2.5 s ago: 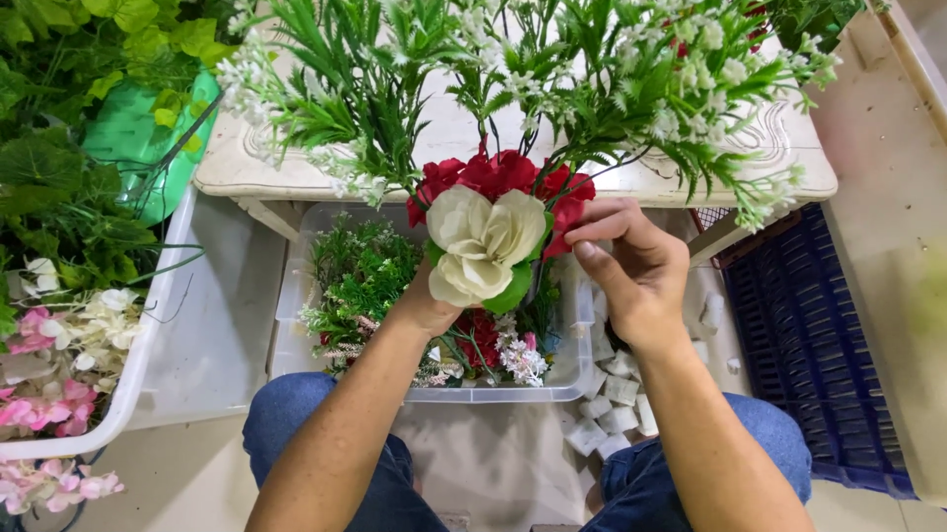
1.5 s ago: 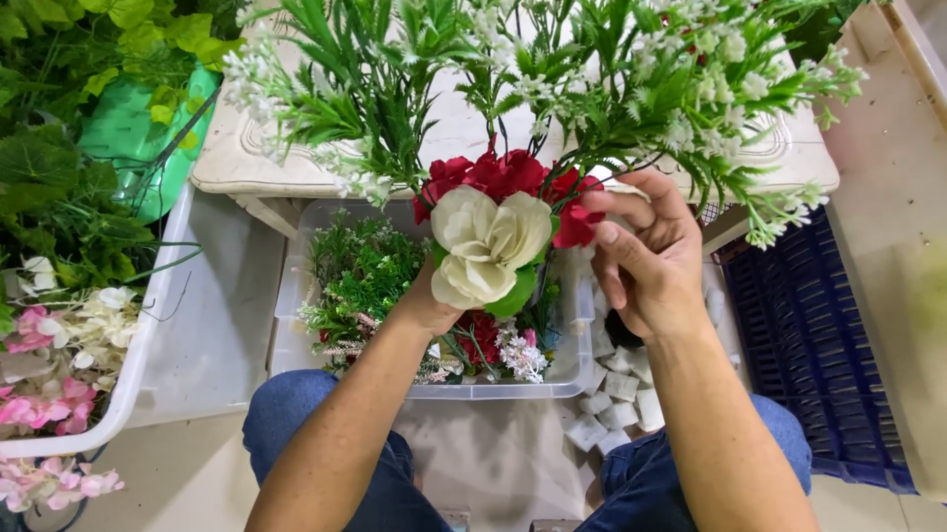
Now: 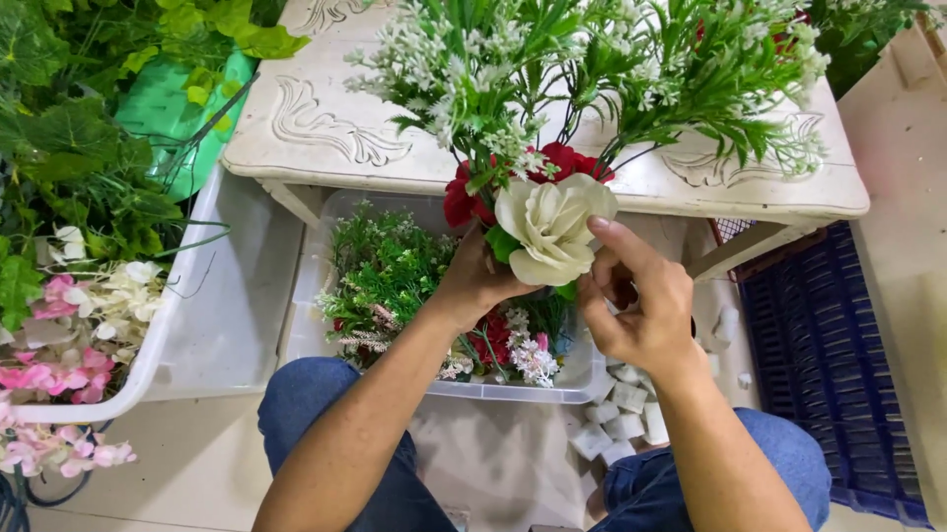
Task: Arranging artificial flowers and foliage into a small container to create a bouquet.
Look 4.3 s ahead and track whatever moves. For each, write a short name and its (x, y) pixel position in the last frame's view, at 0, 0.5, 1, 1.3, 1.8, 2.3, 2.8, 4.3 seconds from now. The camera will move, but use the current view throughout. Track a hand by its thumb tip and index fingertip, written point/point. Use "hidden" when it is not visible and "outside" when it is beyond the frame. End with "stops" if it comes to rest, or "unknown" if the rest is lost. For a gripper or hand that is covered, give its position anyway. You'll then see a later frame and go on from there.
left hand: (541, 274)/(538, 196) (553, 289)/(542, 197) (557, 286)/(549, 218) (554, 282)/(552, 226) (553, 281)/(548, 215) (551, 276)/(545, 210) (545, 261)/(536, 195) (558, 275)/(548, 202)
right hand: (592, 274)/(598, 222) (561, 293)/(560, 243) (554, 288)/(544, 252) (555, 280)/(547, 239) (553, 285)/(547, 248) (554, 275)/(542, 243) (543, 283)/(543, 240) (631, 239)/(639, 184)

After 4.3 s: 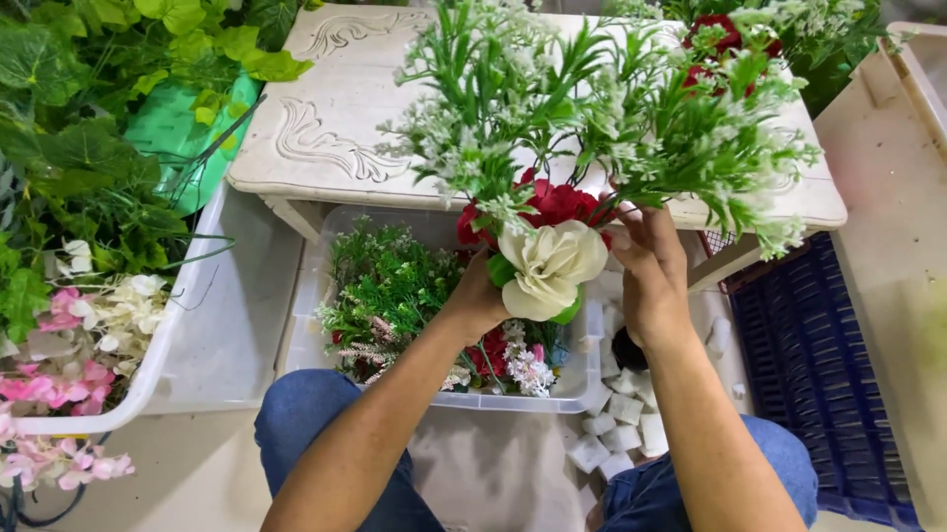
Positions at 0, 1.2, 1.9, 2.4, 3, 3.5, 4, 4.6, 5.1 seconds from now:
red and cream artificial flower arrangement with green sprigs in a small black pot: (547, 199) (527, 175) (516, 185) (575, 196) (574, 201) (585, 192) (600, 190) (597, 198) (595, 198)
left hand: (552, 282)/(542, 214) (531, 274)/(519, 209) (549, 270)/(521, 220) (560, 311)/(529, 237) (562, 291)/(530, 220) (549, 280)/(530, 221) (585, 255)/(570, 215) (587, 243)/(566, 200) (564, 238)/(561, 215)
right hand: (621, 250)/(628, 198) (552, 284)/(564, 208) (553, 277)/(555, 212) (541, 282)/(549, 250) (558, 279)/(560, 252) (571, 269)/(573, 238) (581, 273)/(587, 251) (575, 282)/(576, 251) (581, 277)/(587, 230)

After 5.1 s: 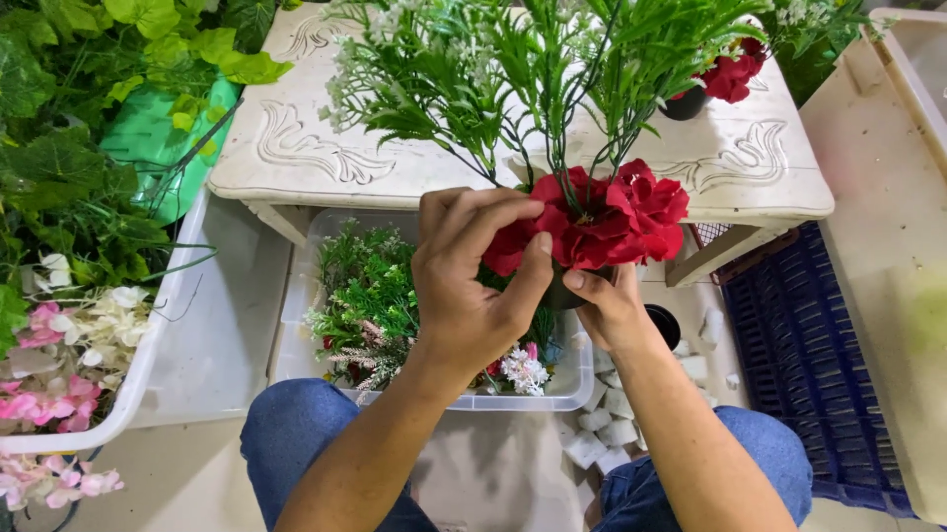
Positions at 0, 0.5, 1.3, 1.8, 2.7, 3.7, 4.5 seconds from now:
red and cream artificial flower arrangement with green sprigs in a small black pot: (580, 192) (577, 192) (571, 189) (555, 198) (553, 208) (556, 211) (570, 203)
left hand: (544, 234)/(542, 210) (557, 235)/(544, 220) (588, 268)/(556, 222) (564, 267)/(538, 235) (544, 264)/(523, 252) (532, 272)/(522, 285) (586, 304)/(552, 255)
right hand: (568, 272)/(573, 224) (562, 277)/(565, 232) (558, 282)/(565, 252) (570, 284)/(575, 266) (572, 292)/(578, 276) (578, 296)/(585, 284) (548, 275)/(558, 263)

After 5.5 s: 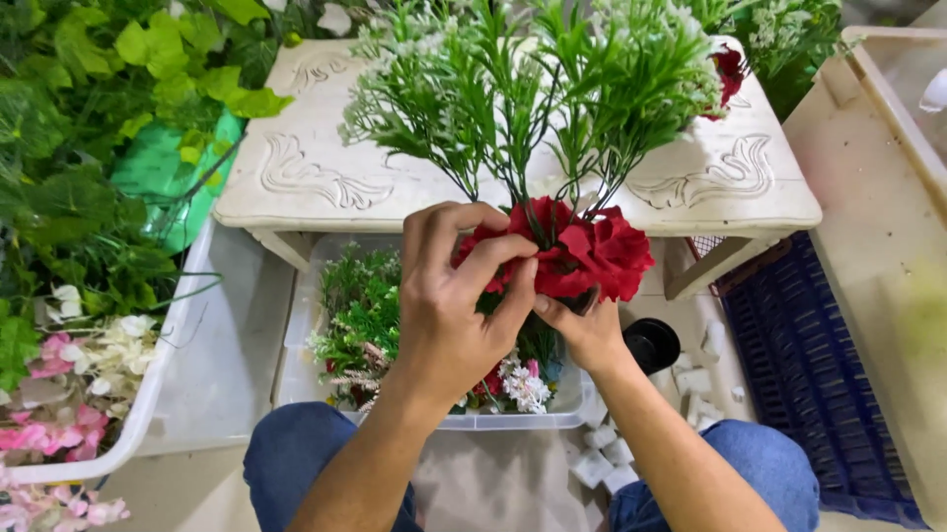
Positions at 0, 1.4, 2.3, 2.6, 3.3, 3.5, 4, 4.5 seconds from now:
left hand: (529, 253)/(526, 245) (515, 255)/(510, 225) (501, 251)/(495, 252) (516, 252)/(509, 248) (488, 239)/(504, 219) (478, 244)/(505, 227) (476, 252)/(500, 248) (479, 238)/(490, 216)
right hand: (534, 293)/(542, 261) (554, 292)/(556, 241) (539, 304)/(540, 256) (540, 300)/(541, 250) (521, 293)/(533, 288) (519, 296)/(528, 289) (515, 297)/(529, 293) (525, 296)/(539, 284)

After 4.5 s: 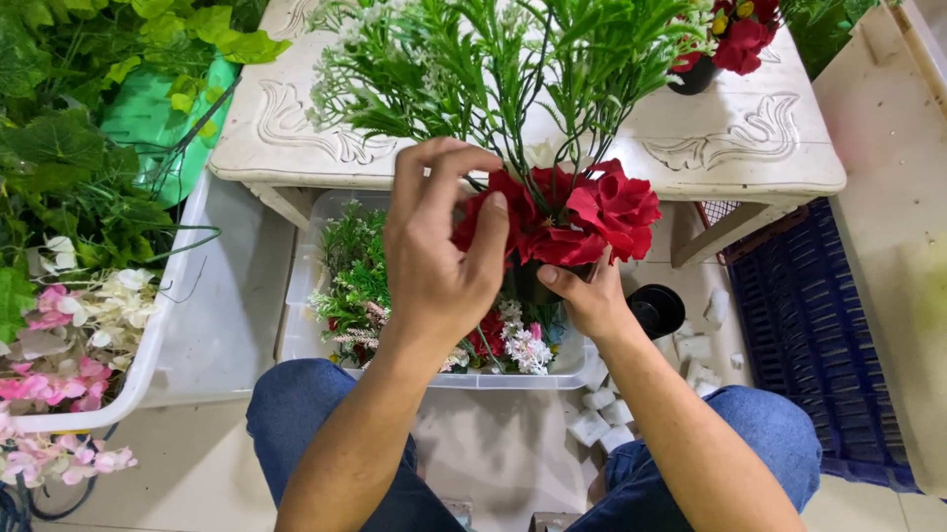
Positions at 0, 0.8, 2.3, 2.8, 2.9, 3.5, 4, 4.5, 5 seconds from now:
red and cream artificial flower arrangement with green sprigs in a small black pot: (556, 186) (579, 168) (591, 166) (583, 173) (583, 176) (582, 174) stops
left hand: (490, 196)/(502, 172) (514, 208)/(510, 188) (509, 212)/(508, 201) (573, 255)/(591, 201) (575, 258)/(580, 217) (553, 235)/(550, 204) (555, 237)/(552, 219) (545, 233)/(558, 230) (538, 233)/(548, 226)
right hand: (535, 261)/(549, 249) (562, 251)/(570, 202) (575, 253)/(579, 202) (552, 254)/(559, 214) (551, 255)/(559, 217) (553, 260)/(558, 216) (552, 257)/(554, 219) (543, 251)/(550, 209) (544, 249)/(555, 197)

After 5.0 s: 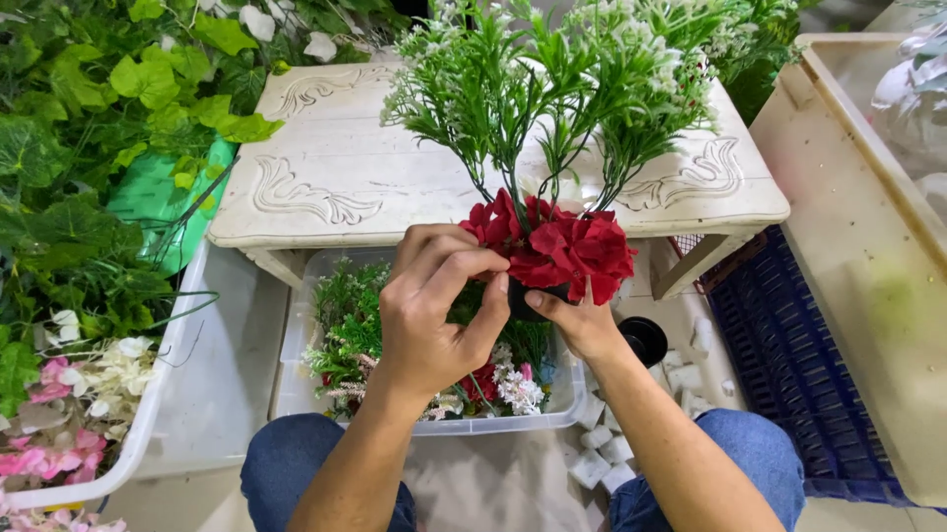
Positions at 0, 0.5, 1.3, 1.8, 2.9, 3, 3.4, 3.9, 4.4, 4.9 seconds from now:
left hand: (503, 274)/(511, 267) (557, 311)/(569, 305) (561, 303)/(563, 272) (555, 299)/(559, 265) (552, 288)/(536, 238) (552, 288)/(533, 245) (547, 284)/(524, 252) (543, 289)/(523, 263) (539, 283)/(521, 218) (535, 279)/(515, 211)
right hand: (518, 288)/(525, 241) (532, 286)/(544, 231) (564, 305)/(572, 266) (571, 309)/(579, 271) (575, 315)/(582, 283) (576, 317)/(583, 285) (576, 318)/(583, 288) stops

